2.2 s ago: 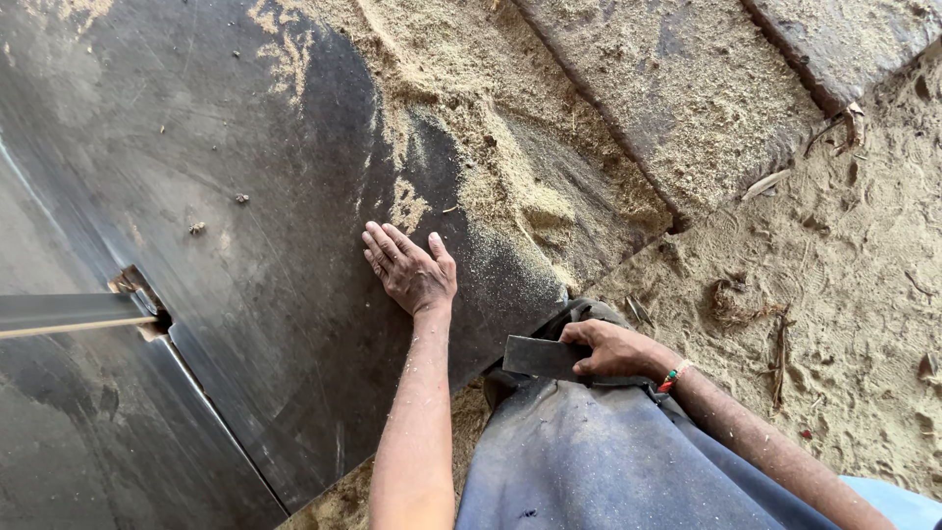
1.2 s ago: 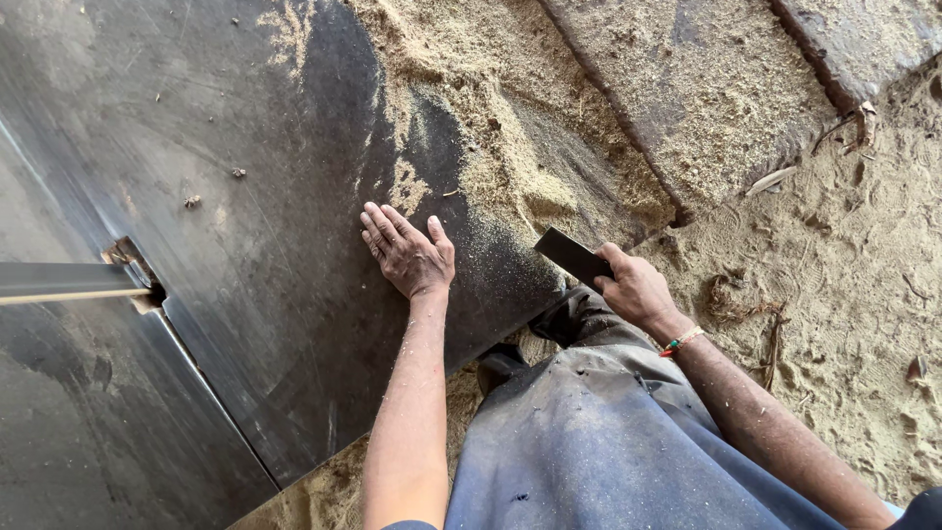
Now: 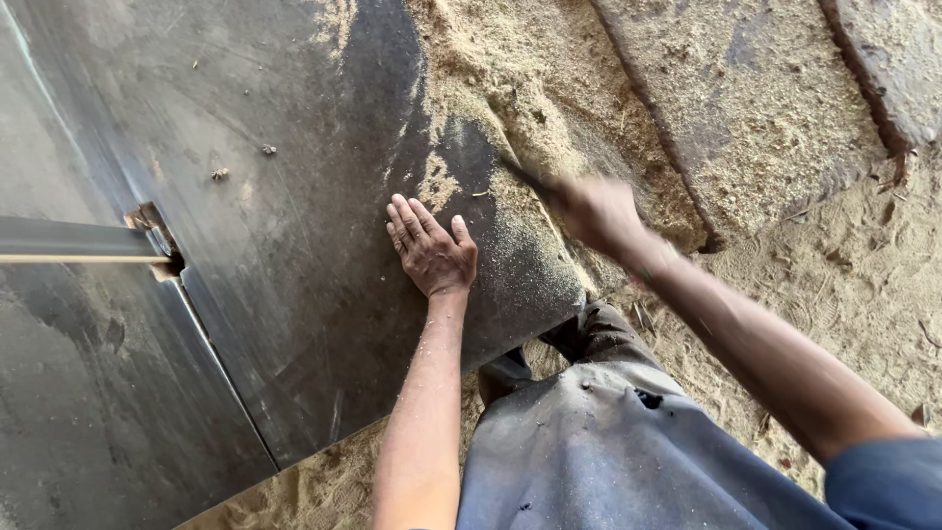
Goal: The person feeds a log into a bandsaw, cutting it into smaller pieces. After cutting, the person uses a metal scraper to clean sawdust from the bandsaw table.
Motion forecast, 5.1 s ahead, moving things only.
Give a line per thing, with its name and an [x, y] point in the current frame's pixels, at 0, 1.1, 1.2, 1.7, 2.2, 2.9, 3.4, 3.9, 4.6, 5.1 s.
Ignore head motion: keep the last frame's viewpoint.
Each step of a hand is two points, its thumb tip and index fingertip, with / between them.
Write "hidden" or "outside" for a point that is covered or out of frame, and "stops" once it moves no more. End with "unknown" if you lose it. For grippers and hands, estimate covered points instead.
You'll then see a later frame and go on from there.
flat metal scraper: [551, 194] [626, 275] [612, 248] [678, 200] [742, 71] [608, 65] [661, 197] [618, 94] [587, 209] outside
pile of sawdust: [515, 88] [524, 94] [524, 94] [524, 94] [524, 94] [536, 68] [515, 67] [515, 67] [500, 72] [444, 36]
left hand: [454, 218]/[406, 199] [445, 218]/[407, 199] [445, 219]/[407, 198] [448, 219]/[409, 199] [449, 218]/[409, 198] [490, 193]/[439, 172] [489, 193]/[437, 173] [488, 190]/[436, 171] [489, 189]/[439, 172] [496, 190]/[449, 163]
right hand: [553, 196]/[548, 198] [628, 273]/[625, 271] [618, 248]/[616, 248] [683, 202]/[692, 192] [750, 89]/[770, 69] [616, 68]/[628, 34] [653, 208]/[656, 189] [618, 88]/[620, 67] [597, 209]/[601, 211] outside

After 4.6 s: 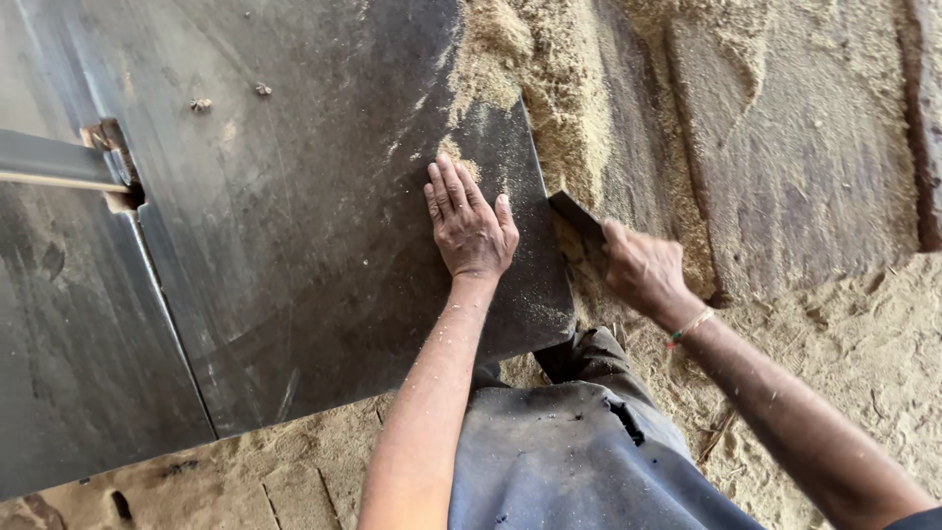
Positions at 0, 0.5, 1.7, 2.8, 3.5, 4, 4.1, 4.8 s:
flat metal scraper: [601, 236] outside [624, 199] [797, 282] [817, 272] [904, 186] outside [778, 23]
pile of sawdust: [545, 66] [488, 4] outside outside outside outside outside outside
left hand: [502, 194]/[451, 162] [510, 197]/[465, 156] [576, 171]/[549, 113] [580, 275]/[577, 224] [582, 272]/[579, 223] [580, 268]/[580, 223] stops
right hand: [611, 238]/[615, 241] outside [625, 208]/[638, 199] [801, 279]/[808, 272] [824, 268]/[837, 271] [908, 189]/outside outside [800, 34]/[809, 18]

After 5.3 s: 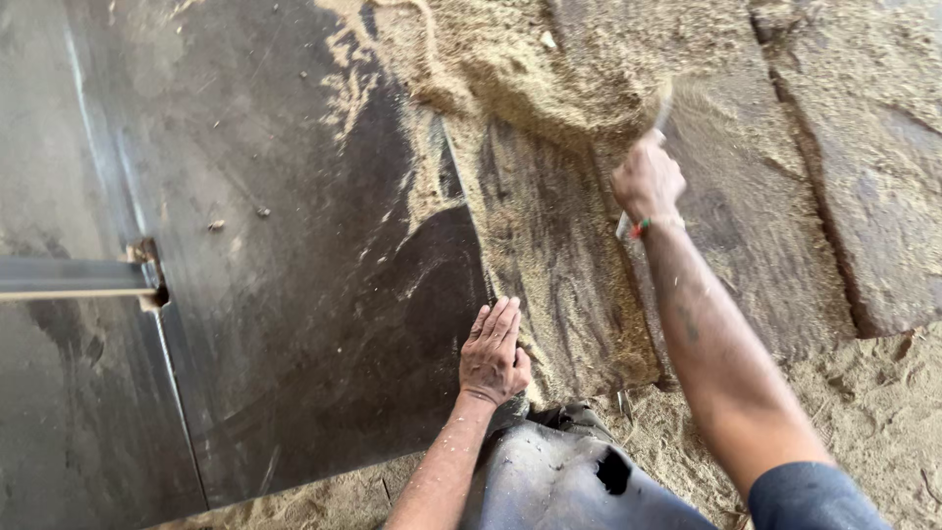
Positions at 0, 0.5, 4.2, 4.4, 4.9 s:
flat metal scraper: [645, 159] [796, 190] hidden [461, 7] [583, 84]
pile of sawdust: [537, 74] [516, 66] [488, 63] [483, 72] [506, 189]
left hand: [519, 347]/[515, 306] [513, 311]/[478, 275] unknown
right hand: [638, 160]/[664, 137] [771, 192]/[788, 210] outside [460, 22]/[479, 15] [566, 68]/[577, 79]

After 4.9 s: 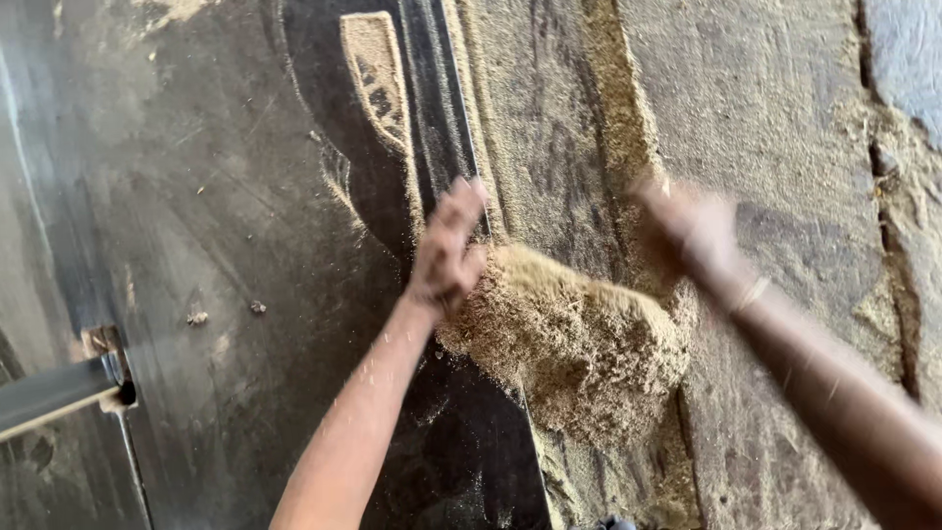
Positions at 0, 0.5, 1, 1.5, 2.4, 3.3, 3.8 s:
flat metal scraper: [670, 213] [676, 266] [682, 316] [645, 241] [598, 362] [604, 512] outside
pile of sawdust: [567, 339] [567, 339] [578, 358] [575, 351] [573, 434] outside outside
left hand: [477, 242]/[483, 191] [489, 165]/[462, 110] [542, 310]/[529, 252] [536, 279]/[508, 221] [554, 371]/[538, 326] outside/[568, 519] outside

